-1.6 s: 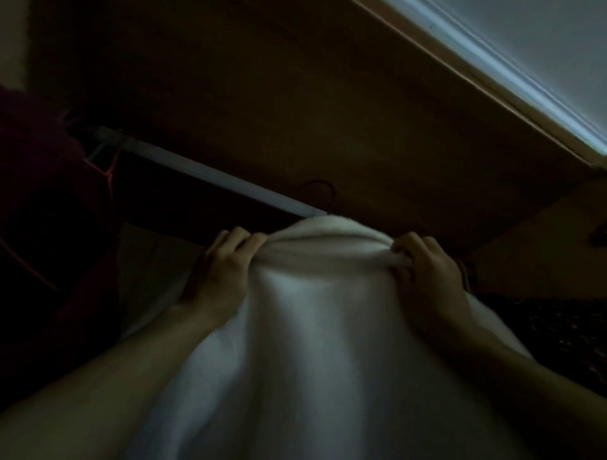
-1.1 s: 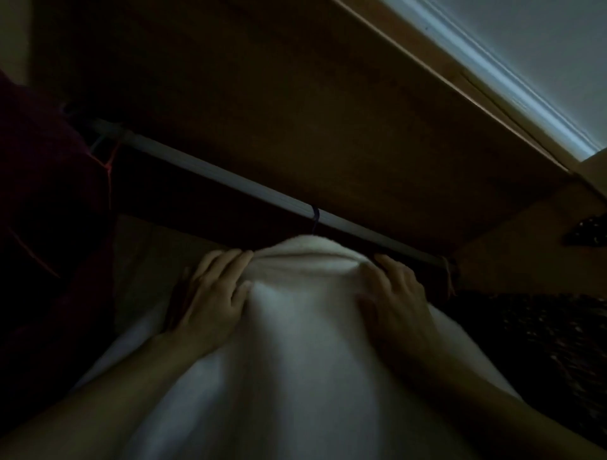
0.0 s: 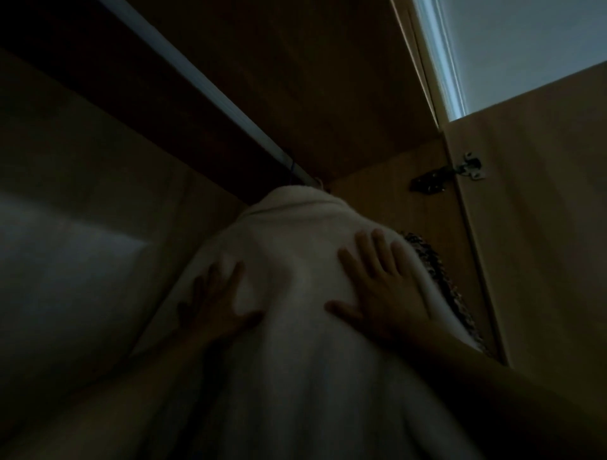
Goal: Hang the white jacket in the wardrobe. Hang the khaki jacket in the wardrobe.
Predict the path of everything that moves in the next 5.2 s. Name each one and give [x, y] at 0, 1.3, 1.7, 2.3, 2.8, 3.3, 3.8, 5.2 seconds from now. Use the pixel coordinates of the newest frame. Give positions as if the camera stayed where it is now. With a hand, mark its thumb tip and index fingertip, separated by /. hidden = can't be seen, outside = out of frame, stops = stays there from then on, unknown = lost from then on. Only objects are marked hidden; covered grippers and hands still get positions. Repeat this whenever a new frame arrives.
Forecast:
white jacket on hanger: [303, 337] outside outside hidden hidden hidden hidden hidden

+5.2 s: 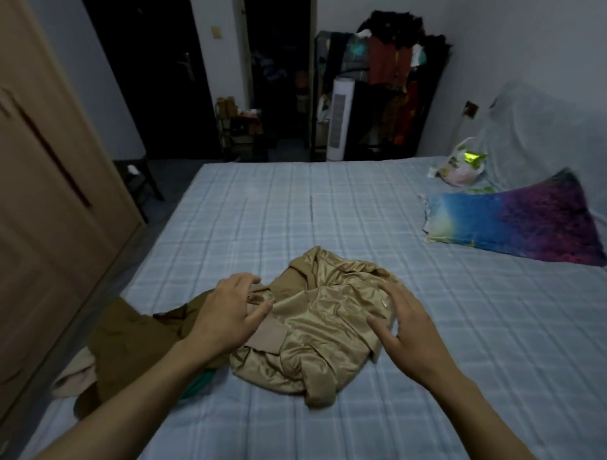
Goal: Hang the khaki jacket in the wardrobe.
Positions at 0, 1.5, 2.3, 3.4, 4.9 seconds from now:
khaki jacket on pink hanger: [318, 327] [318, 327] [324, 319] [339, 258] [86, 292]
left hand: [271, 300]/[259, 280] [290, 278]/[282, 276] [291, 299]/[287, 294] [312, 232]/[309, 226] outside
right hand: [368, 317]/[379, 283] [331, 264]/[324, 256] [313, 280]/[304, 278] [346, 210]/[352, 210] [184, 30]/[200, 30]

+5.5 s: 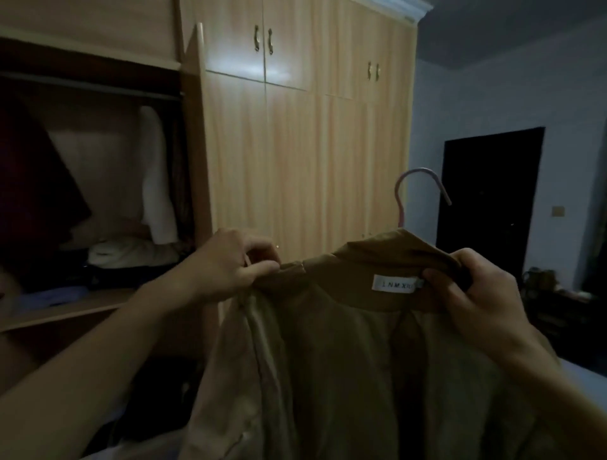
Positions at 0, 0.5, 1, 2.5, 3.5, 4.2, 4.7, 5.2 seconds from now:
khaki jacket on pink hanger: [379, 370] [281, 380] [213, 352] [244, 357] [219, 365] [227, 361] [212, 357] [226, 363]
left hand: [278, 264]/[281, 267] [182, 290]/[187, 294] [202, 265]/[213, 268] [149, 302]/[153, 302] [224, 288]/[228, 289] [209, 272]/[209, 276] [185, 273]/[199, 267] [189, 286]/[203, 286]
right hand: [428, 273]/[436, 272] [362, 288]/[360, 279] [328, 269]/[325, 255] [343, 283]/[340, 274] [304, 286]/[305, 279] [337, 331]/[336, 301] [354, 316]/[344, 314] [327, 290]/[318, 288]

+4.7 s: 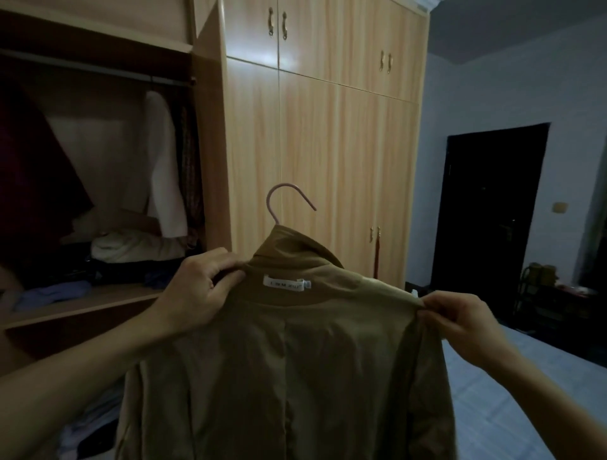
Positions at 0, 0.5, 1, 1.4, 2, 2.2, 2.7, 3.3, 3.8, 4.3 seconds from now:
khaki jacket on pink hanger: [289, 365] [308, 371] [279, 369] [230, 359] [130, 360] [122, 350] [156, 306] [107, 288] [67, 275] [96, 237]
left hand: [243, 270]/[258, 264] [253, 285]/[269, 285] [238, 282]/[251, 279] [178, 287]/[183, 283] [128, 268]/[139, 252] [121, 258]/[112, 259] [131, 255]/[138, 242] [70, 254]/[78, 244] [27, 249]/[33, 249] [41, 203]/[44, 203]
right hand: [423, 316]/[413, 315] [388, 288]/[381, 286] [345, 293]/[338, 292] [301, 281]/[299, 281] [221, 287]/[213, 285] [214, 281]/[205, 279] [220, 255]/[216, 254] [163, 236]/[161, 235] [131, 234]/[127, 233] [143, 204]/[142, 202]

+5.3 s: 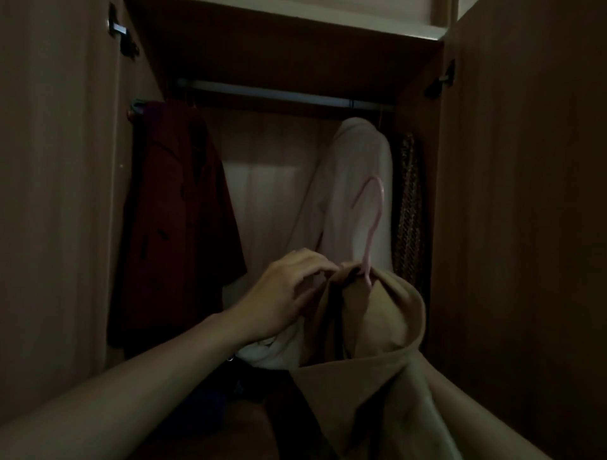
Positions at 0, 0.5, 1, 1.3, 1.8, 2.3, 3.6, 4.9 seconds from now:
khaki jacket on pink hanger: [360, 379] [361, 387] [305, 359] [275, 347] [258, 339] [287, 297] [304, 177] [332, 175]
left hand: [330, 285]/[339, 270] [302, 274]/[305, 254] [210, 238]/[213, 238] [190, 230]/[191, 231] [170, 227]/[172, 227] [224, 198]/[225, 197] [264, 125]/[261, 126] [298, 129]/[300, 128]

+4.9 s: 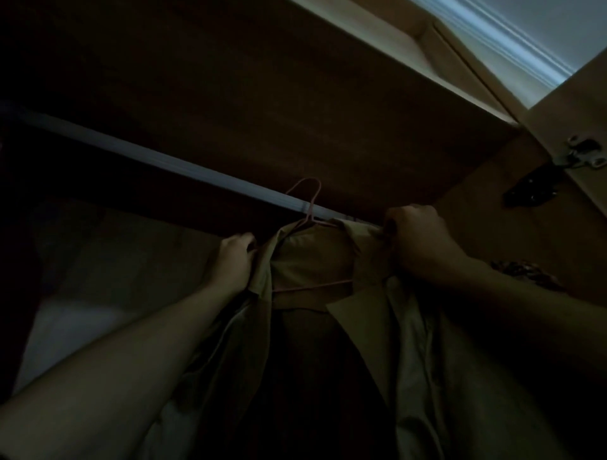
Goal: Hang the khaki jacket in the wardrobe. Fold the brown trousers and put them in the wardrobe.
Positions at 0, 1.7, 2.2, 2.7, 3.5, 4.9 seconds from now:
khaki jacket on pink hanger: [318, 351] [412, 452] outside outside hidden hidden
left hand: [249, 247]/[253, 247] [312, 307]/[310, 290] [346, 247]/[342, 232] unknown
right hand: [393, 227]/[385, 236] [406, 327]/[409, 281] unknown

